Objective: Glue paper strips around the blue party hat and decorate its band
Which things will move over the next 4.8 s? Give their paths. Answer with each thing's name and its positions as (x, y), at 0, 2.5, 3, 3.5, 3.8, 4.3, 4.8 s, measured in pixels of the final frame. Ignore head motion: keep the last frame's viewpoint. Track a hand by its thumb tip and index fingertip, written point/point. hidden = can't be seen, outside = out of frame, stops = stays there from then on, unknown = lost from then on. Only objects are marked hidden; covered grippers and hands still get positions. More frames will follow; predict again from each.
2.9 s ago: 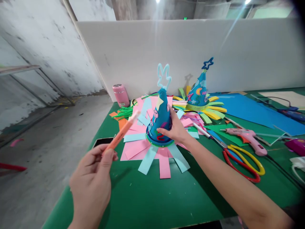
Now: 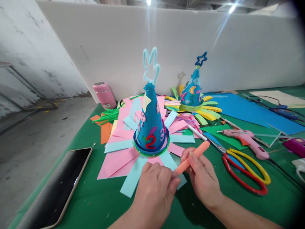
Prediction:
orange marker pen: (192, 158) (231, 136) (183, 156) (179, 164) stops
blue party hat with pink and light blue strips: (151, 125) hidden hidden (145, 129) stops
right hand: (192, 149)/(186, 161) (225, 129)/(215, 131) (166, 155)/(163, 150) (162, 162)/(159, 159) stops

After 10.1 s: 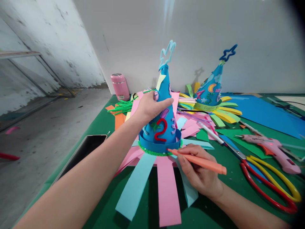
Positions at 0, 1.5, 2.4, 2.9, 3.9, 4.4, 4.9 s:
orange marker pen: (198, 161) (201, 147) (200, 151) (196, 153) (203, 150) (201, 149) (198, 151)
right hand: (179, 158)/(177, 154) (182, 143)/(182, 141) (182, 149)/(180, 146) (177, 151)/(176, 146) (183, 148)/(182, 146) (182, 146)/(181, 142) (180, 149)/(177, 145)

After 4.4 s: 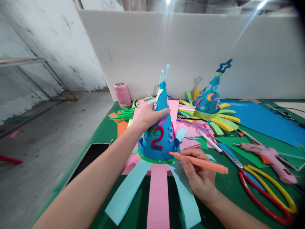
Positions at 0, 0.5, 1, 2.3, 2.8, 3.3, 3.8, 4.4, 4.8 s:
orange marker pen: (199, 162) (196, 164) (205, 159) (197, 167) (195, 166) (197, 167) (201, 165) (200, 165) (198, 164)
right hand: (182, 158)/(180, 156) (180, 161)/(176, 158) (189, 155)/(187, 152) (178, 162)/(178, 160) (177, 162)/(175, 159) (177, 163)/(177, 161) (181, 160)/(181, 159) stops

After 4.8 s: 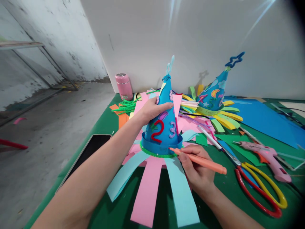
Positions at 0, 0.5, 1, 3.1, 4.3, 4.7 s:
orange marker pen: (199, 160) (204, 160) (202, 160) (198, 149) (200, 162) (203, 155)
left hand: (174, 104)/(169, 104) (174, 105)/(169, 104) (174, 105)/(168, 104) (169, 103)/(160, 99) (177, 104)/(169, 102) (178, 105)/(169, 102)
right hand: (181, 154)/(180, 154) (184, 153)/(185, 154) (183, 153)/(184, 153) (188, 143)/(184, 143) (180, 156)/(179, 154) (187, 152)/(184, 150)

